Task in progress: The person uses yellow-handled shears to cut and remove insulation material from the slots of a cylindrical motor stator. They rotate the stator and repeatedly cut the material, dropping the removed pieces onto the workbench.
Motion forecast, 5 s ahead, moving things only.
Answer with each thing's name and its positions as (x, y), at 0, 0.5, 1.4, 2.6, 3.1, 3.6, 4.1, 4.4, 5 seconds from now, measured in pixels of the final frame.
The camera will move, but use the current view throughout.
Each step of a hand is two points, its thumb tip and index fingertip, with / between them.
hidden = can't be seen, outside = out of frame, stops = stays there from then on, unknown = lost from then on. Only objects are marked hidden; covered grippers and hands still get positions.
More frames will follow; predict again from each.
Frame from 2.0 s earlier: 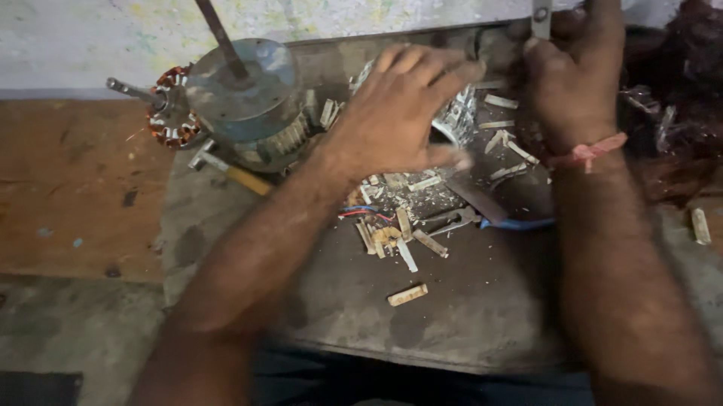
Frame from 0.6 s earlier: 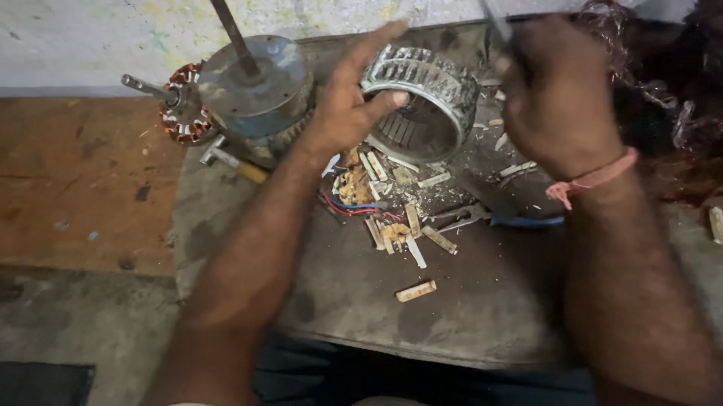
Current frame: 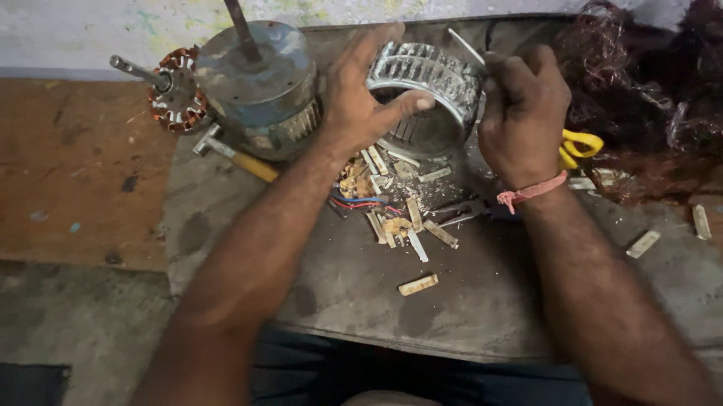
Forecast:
yellow-handled shears: (497, 74) (485, 82) (482, 82) (479, 71) (483, 81) (489, 63) (487, 60) (487, 67) (559, 171)
left hand: (433, 101)/(398, 27) (435, 85)/(396, 31) (434, 90)/(400, 35) (427, 77)/(396, 31) (429, 71)/(397, 25) (432, 81)/(400, 29) stops
right hand: (497, 85)/(490, 71) (496, 87)/(488, 76) (497, 97)/(491, 90) (489, 90)/(490, 87) (494, 91)/(498, 92) (496, 76)/(498, 78) (496, 68)/(492, 66) (496, 80)/(496, 80) (481, 97)/(480, 94)

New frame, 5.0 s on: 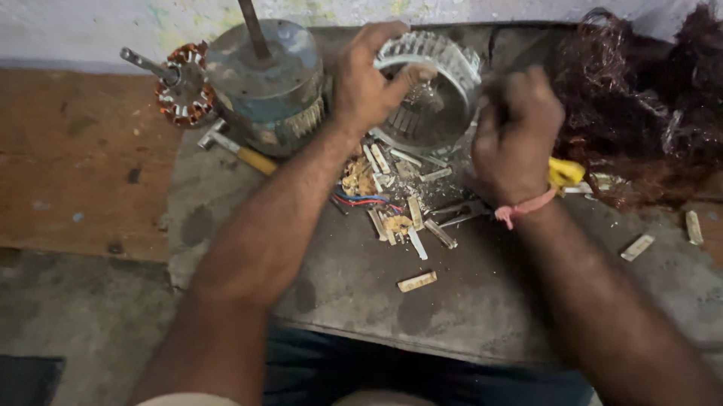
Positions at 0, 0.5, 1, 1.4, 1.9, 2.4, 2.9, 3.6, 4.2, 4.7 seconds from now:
cylindrical metal motor stator: (427, 92) (430, 96) (435, 89) (434, 95) (434, 95) (436, 95) (435, 95) (435, 95) (451, 95) (451, 95)
yellow-handled shears: (561, 170) (483, 71) (492, 64) (492, 68) (492, 69) (572, 169) (493, 65) (587, 160) (508, 153) (538, 174)
left hand: (437, 77)/(407, 29) (439, 77)/(408, 30) (441, 80)/(410, 31) (440, 86)/(411, 32) (440, 87)/(410, 33) (441, 79)/(411, 29) (442, 85)/(412, 30) (443, 89)/(411, 30) (458, 118)/(468, 66) (450, 115)/(443, 96)
right hand: (487, 96)/(487, 92) (500, 85)/(513, 88) (503, 82)/(511, 82) (509, 83)/(510, 83) (504, 84)/(511, 89) (509, 90)/(509, 88) (507, 86)/(512, 88) (515, 91)/(521, 97) (506, 120)/(513, 121) (546, 148)/(511, 150)

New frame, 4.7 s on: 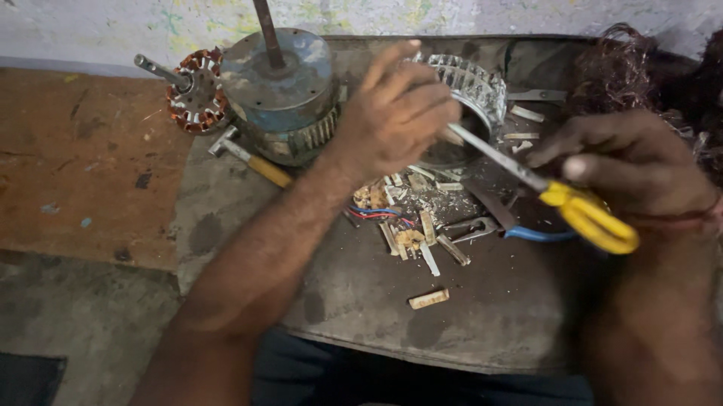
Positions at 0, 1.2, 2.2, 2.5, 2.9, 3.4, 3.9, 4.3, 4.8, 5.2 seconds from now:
cylindrical metal motor stator: (463, 107) (444, 102) (448, 96) (453, 97) (448, 97) (448, 100) (453, 100) (464, 101) stops
yellow-handled shears: (549, 189) (589, 196) (594, 153) (602, 158) (547, 180) (573, 182) (594, 180) (570, 204) (568, 207) (577, 209)
left hand: (461, 127)/(454, 107) (445, 90)/(435, 33) (434, 65)/(426, 32) (440, 71)/(419, 41) (444, 75)/(413, 49) (443, 76)/(411, 48) (452, 81)/(424, 44) (462, 90)/(434, 38) (461, 93)/(433, 39) (460, 92)/(428, 27)
right hand: (558, 164)/(522, 164) (512, 131)/(511, 135) (524, 96)/(532, 119) (509, 105)/(527, 108) (492, 125)/(508, 118) (494, 120)/(499, 116) (515, 139)/(524, 139) (509, 146)/(515, 143) (492, 160)/(504, 158) (499, 152)/(509, 151)

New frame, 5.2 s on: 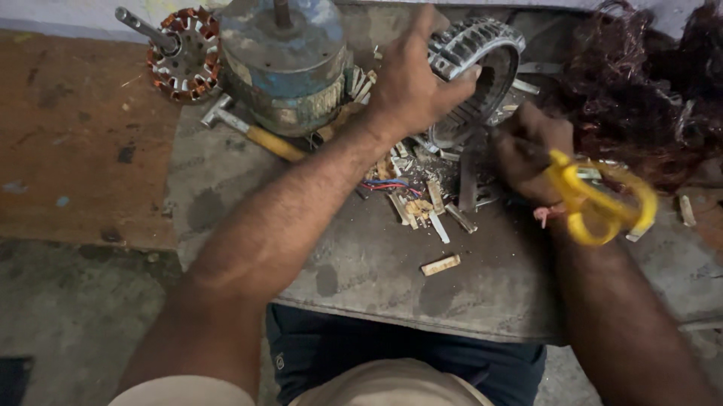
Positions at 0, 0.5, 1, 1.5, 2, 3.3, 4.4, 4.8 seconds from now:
cylindrical metal motor stator: (474, 82) (475, 81) (473, 79) (462, 81) (467, 84) (486, 86) (491, 66) (475, 74)
yellow-handled shears: (576, 184) (579, 170) (598, 165) (613, 159) (572, 184) (555, 181) (541, 144) (529, 160)
left hand: (472, 70)/(442, 1) (469, 72)/(440, 5) (466, 68)/(438, 3) (461, 62)/(434, 14) (463, 68)/(436, 20) (466, 77)/(482, 15) (476, 50)/(486, 21) (469, 46)/(481, 17)
right hand: (503, 131)/(512, 129) (504, 126)/(514, 125) (513, 115)/(518, 117) (529, 116)/(534, 116) (481, 141)/(490, 142) (490, 138)/(494, 128) (444, 118)/(450, 110) (458, 145)/(456, 133)

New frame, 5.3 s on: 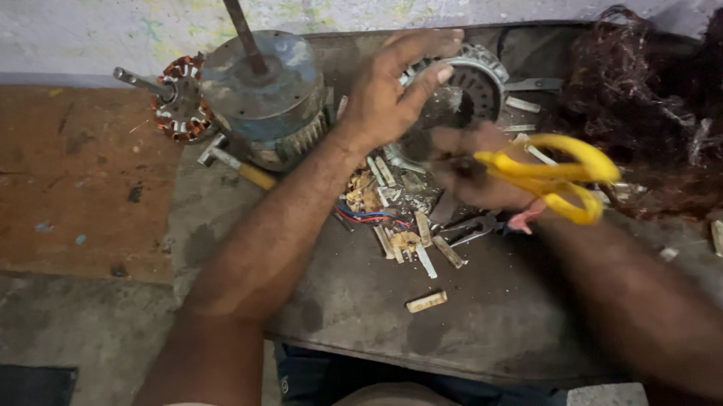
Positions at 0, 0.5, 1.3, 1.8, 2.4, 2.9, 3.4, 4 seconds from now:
yellow-handled shears: (520, 173) (523, 170) (542, 138) (531, 136) (515, 142) (515, 144) (533, 134) (566, 117)
left hand: (445, 73)/(450, 49) (442, 70)/(448, 43) (445, 68)/(447, 40) (442, 68)/(446, 39) (441, 65)/(443, 37) (441, 69)/(443, 41) (440, 70)/(442, 40) (424, 87)/(411, 31)
right hand: (435, 172)/(437, 163) (424, 163)/(431, 158) (470, 146)/(477, 134) (468, 131)/(468, 120) (445, 160)/(449, 149) (448, 161)/(457, 149) (440, 151)/(435, 154) (493, 85)/(492, 78)

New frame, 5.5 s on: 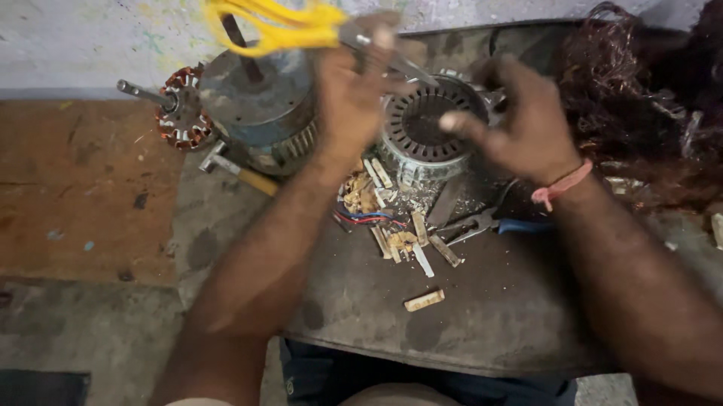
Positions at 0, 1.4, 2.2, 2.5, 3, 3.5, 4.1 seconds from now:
cylindrical metal motor stator: (433, 126) (433, 129) (435, 126) (431, 128) (429, 130) (442, 142) (439, 138)
yellow-handled shears: (322, 30) (378, 25) (406, 23) (398, 18) (385, 21) (457, 6) (435, 10)
left hand: (384, 40)/(399, 32) (411, 70)/(394, 67) (408, 68)/(394, 55) (410, 61)/(380, 49) (434, 49)/(429, 44) (453, 50)/(440, 39) (442, 53)/(431, 40)
right hand: (447, 124)/(476, 83) (448, 130)/(467, 85) stops

